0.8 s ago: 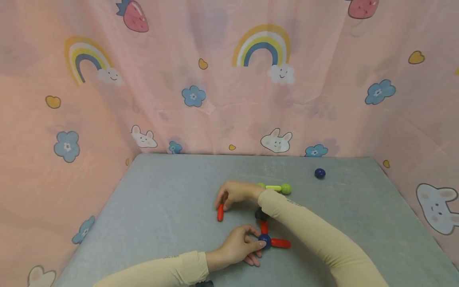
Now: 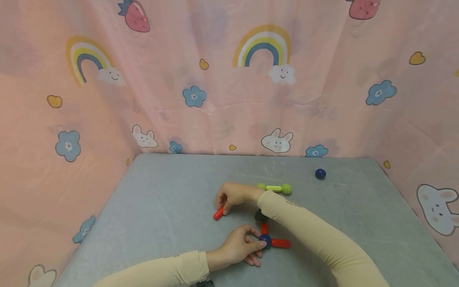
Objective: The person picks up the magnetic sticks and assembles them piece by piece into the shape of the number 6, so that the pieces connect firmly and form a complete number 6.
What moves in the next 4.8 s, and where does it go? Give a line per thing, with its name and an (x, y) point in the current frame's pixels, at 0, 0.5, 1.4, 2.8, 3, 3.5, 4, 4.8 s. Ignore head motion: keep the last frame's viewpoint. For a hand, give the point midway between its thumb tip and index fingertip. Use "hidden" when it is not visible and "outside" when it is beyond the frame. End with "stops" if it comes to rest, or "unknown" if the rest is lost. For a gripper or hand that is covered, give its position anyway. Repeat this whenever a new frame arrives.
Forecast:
red magnetic stick: (219, 213) (223, 208) (252, 206) (291, 206) (293, 209) (298, 220) (296, 229) (295, 229)
left hand: (271, 239) (270, 239) (271, 240) (279, 205) (283, 204) (293, 208) (294, 211) (294, 212)
right hand: (228, 211) (232, 207) (258, 206) (296, 206) (298, 209) (302, 219) (301, 228) (300, 228)

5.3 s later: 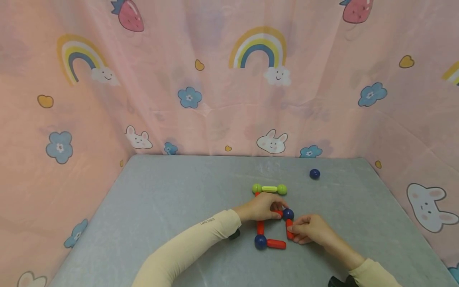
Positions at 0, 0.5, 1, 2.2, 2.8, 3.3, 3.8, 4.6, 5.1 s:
dark blue magnetic ball: (314, 174) (314, 174) (314, 174) (315, 174) (315, 179) (311, 197) (304, 220) (293, 243) (293, 245)
left hand: (290, 212) (290, 212) (290, 212) (277, 243) stops
right hand: (295, 229) (295, 229) (295, 230) (320, 170) (317, 177) (314, 196) (307, 219) (298, 240) (297, 242)

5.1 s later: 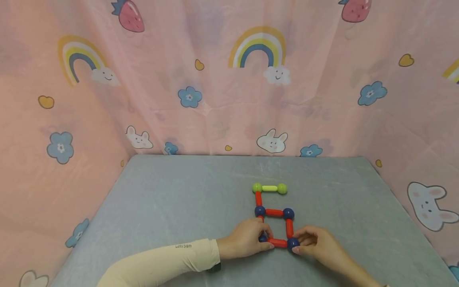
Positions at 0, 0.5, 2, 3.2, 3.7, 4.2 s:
left hand: (279, 241) (286, 233) (297, 225) (297, 215) (297, 216) (294, 211)

